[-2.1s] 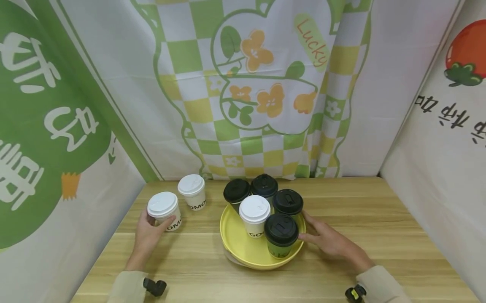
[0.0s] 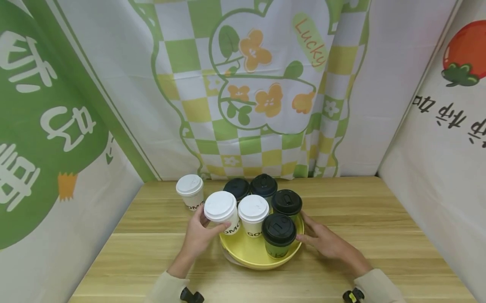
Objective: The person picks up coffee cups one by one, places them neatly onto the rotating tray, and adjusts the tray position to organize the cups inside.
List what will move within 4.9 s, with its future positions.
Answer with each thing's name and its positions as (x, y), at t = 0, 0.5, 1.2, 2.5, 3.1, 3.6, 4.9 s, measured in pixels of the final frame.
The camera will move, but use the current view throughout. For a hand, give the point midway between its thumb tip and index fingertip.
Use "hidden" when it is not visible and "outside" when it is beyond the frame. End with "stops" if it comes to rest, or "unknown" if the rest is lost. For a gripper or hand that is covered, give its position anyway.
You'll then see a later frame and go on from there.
white paper coffee cup with white lid: (222, 212) (226, 216) (229, 217) (233, 203) stops
left hand: (216, 210) (218, 213) (220, 214) (179, 198) (184, 192) (187, 190) (193, 197)

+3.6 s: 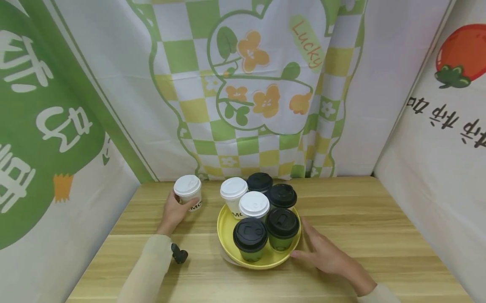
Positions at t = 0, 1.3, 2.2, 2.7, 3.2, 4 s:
white paper coffee cup with white lid: (188, 192) (194, 199) (220, 210) (224, 215) stops
left hand: (185, 191) (191, 197) (215, 209) (219, 214) (220, 216) (217, 218)

